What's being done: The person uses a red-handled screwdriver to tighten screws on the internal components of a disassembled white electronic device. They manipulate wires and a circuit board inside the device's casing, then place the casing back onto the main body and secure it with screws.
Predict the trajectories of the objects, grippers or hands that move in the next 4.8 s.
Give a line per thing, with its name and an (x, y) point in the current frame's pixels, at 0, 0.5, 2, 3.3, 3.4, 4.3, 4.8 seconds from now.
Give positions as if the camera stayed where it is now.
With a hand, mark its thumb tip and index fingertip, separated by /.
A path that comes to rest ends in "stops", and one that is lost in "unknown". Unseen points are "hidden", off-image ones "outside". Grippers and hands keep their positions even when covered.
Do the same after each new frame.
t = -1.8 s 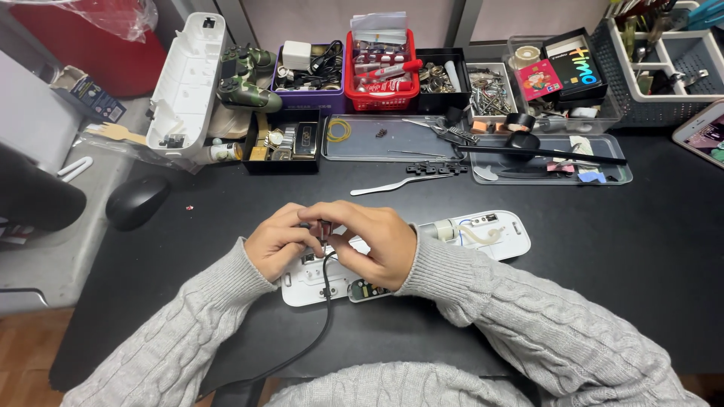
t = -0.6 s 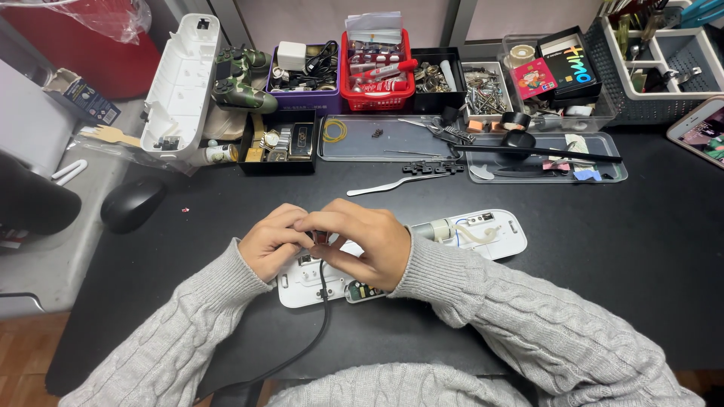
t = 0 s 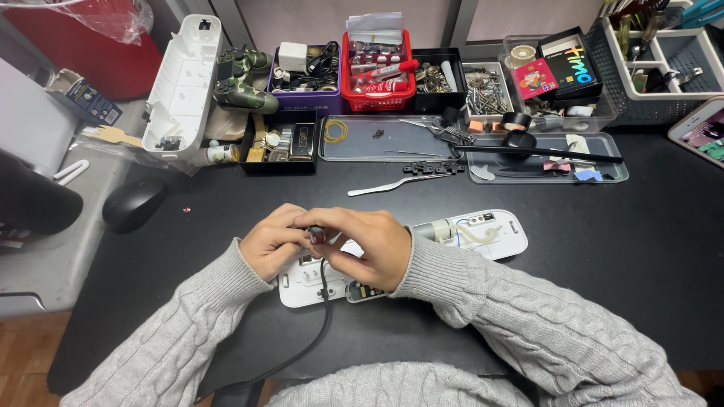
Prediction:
right hand: (321, 243)/(300, 220) (318, 241)/(302, 221) (313, 244)/(300, 221) (325, 237)/(305, 206) (324, 237)/(305, 207) (316, 250)/(309, 230) (332, 239)/(305, 213)

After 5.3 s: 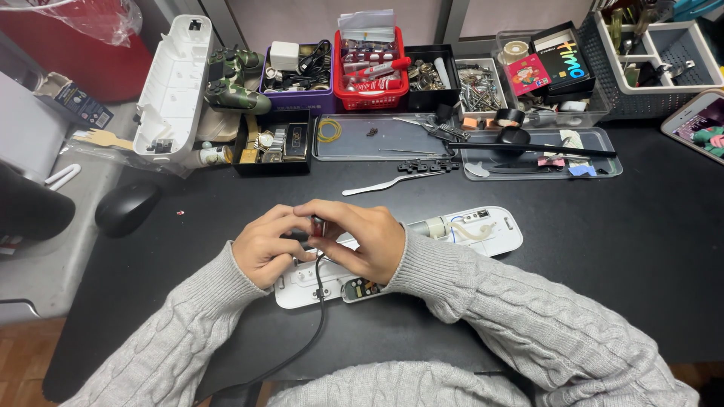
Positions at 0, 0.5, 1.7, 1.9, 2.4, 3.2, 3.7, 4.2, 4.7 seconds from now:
red-handled screwdriver: (318, 227) (323, 235) (323, 231) (324, 234) (330, 239) (328, 236) (323, 232) (326, 237) (327, 242)
right hand: (312, 237)/(298, 209) (311, 246)/(302, 222) (315, 243)/(309, 209) (314, 244)/(312, 211) (314, 249)/(310, 222) (327, 242)/(313, 218) (316, 243)/(310, 209) (315, 245)/(311, 218) (315, 251)/(310, 227)

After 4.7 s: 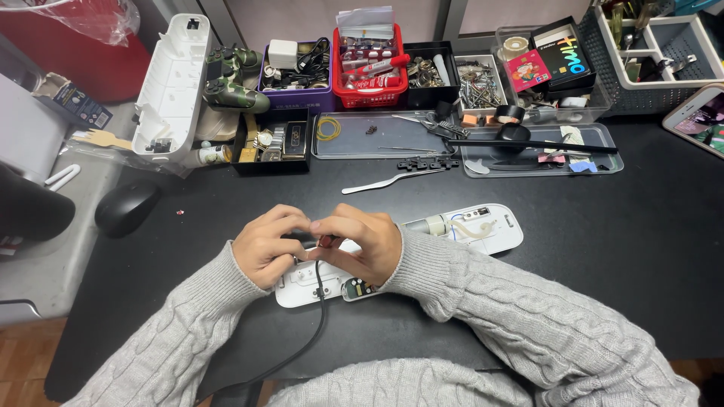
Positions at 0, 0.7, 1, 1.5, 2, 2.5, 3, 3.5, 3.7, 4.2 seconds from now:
right hand: (313, 250)/(309, 226) (318, 243)/(310, 213) (314, 243)/(314, 215) (316, 247)/(313, 225) (314, 248)/(311, 229) (326, 245)/(313, 222) (317, 242)/(318, 209) (314, 245)/(316, 219) (315, 247)/(313, 224) (311, 252)/(315, 232)

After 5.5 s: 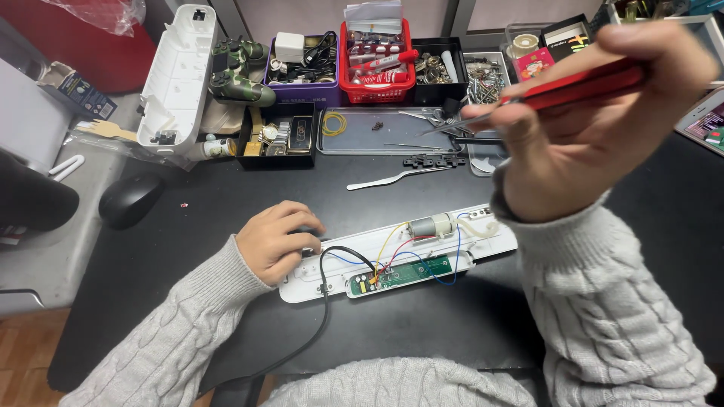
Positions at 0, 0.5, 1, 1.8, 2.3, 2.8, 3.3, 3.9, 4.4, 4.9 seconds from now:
red-handled screwdriver: (554, 97) (614, 66) (581, 49) (430, 287) (417, 319) (416, 261) (417, 257) (420, 250) (463, 225) (683, 130)
white device body with circuit board and cord: (402, 253) (402, 253) (400, 253) (381, 237) stops
left hand: (294, 248)/(315, 252) (302, 260)/(317, 248) (303, 308)/(324, 229) (276, 268)/(297, 212) (277, 268)/(297, 213) (281, 235)/(295, 205) (285, 232)/(300, 212) (295, 234)/(306, 212) (298, 239)/(303, 210) (298, 240)/(305, 210)
right hand: (499, 91)/(616, 37) (663, 47)/(621, 54) (551, 43)/(559, 46) (440, 183)/(424, 166) (433, 324)/(420, 304) (416, 267)/(417, 256) (417, 263)/(419, 253) (425, 250)/(425, 242) (437, 219)/(443, 210) (708, 118)/(677, 107)

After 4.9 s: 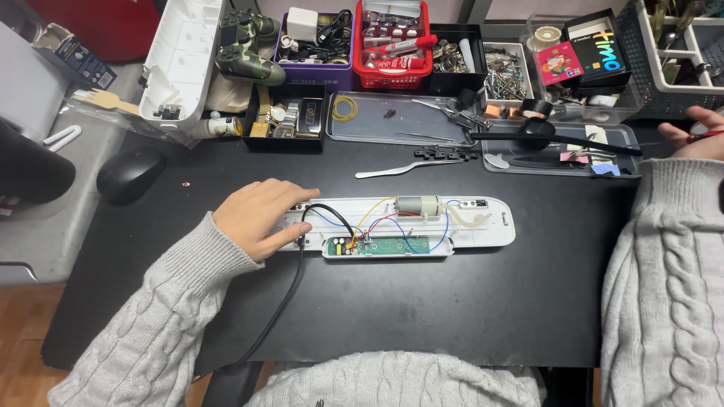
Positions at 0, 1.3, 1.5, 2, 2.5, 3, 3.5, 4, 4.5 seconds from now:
red-handled screwdriver: (701, 136) (664, 136) (557, 159) (358, 81) (302, 84) (275, 89) (276, 39) outside outside
white device body with circuit board and cord: (390, 226) (392, 229) (392, 229) (338, 239) (306, 245) (281, 252) (260, 247) (220, 197) (139, 55)
long white hollow casing cover: (182, 60) (182, 60) (182, 60) (182, 60) (182, 60) (182, 60) (183, 61) outside (310, 3)
left hand: (309, 226)/(316, 195) (282, 250)/(311, 198) (287, 263)/(308, 196) (239, 274)/(257, 212) (234, 295)/(225, 222) (212, 301)/(212, 241) (196, 304)/(190, 241) (148, 274)/(120, 213) (138, 145)/(73, 127)
right hand: outside/(696, 112) (705, 106)/(651, 117) (544, 156)/(527, 136) (284, 154)/(258, 120) (222, 141)/(202, 87) (211, 148)/(179, 109) (206, 113)/(196, 112) (200, 11)/(204, 20) (362, 61)/(384, 73)

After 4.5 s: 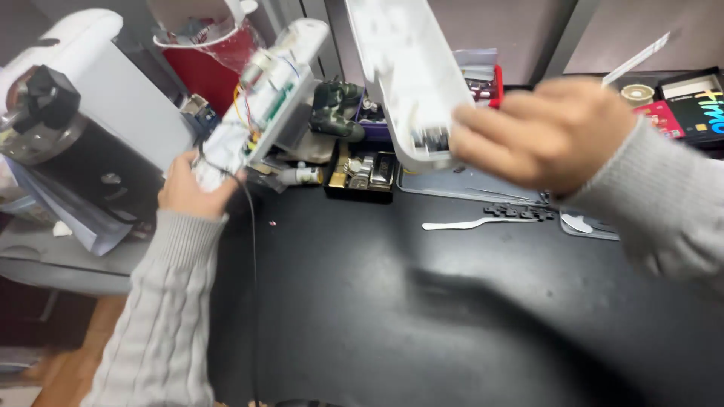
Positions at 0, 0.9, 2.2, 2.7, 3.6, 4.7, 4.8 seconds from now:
red-handled screwdriver: (617, 75) (531, 232) (529, 210) (510, 216) (480, 247) stops
white device body with circuit board and cord: (260, 104) (289, 91) (286, 108) stops
long white hollow casing cover: (409, 74) (430, 166) (400, 167) stops
white curved tweezers: (475, 223) (475, 223) (475, 223) (475, 223) (456, 254) stops
small black plastic clip: hidden hidden (493, 205) (490, 204) (450, 239) stops
left hand: (244, 173)/(200, 155) (280, 141)/(238, 115) (409, 275)/(403, 242) (410, 275)/(403, 242) (410, 276)/(403, 242) (409, 276)/(398, 235) (409, 276)/(397, 234)
right hand: (453, 125)/(472, 135) (450, 251)/(447, 256) (521, 200)/(516, 193) (508, 212)/(500, 200) (466, 244)/(463, 240) stops

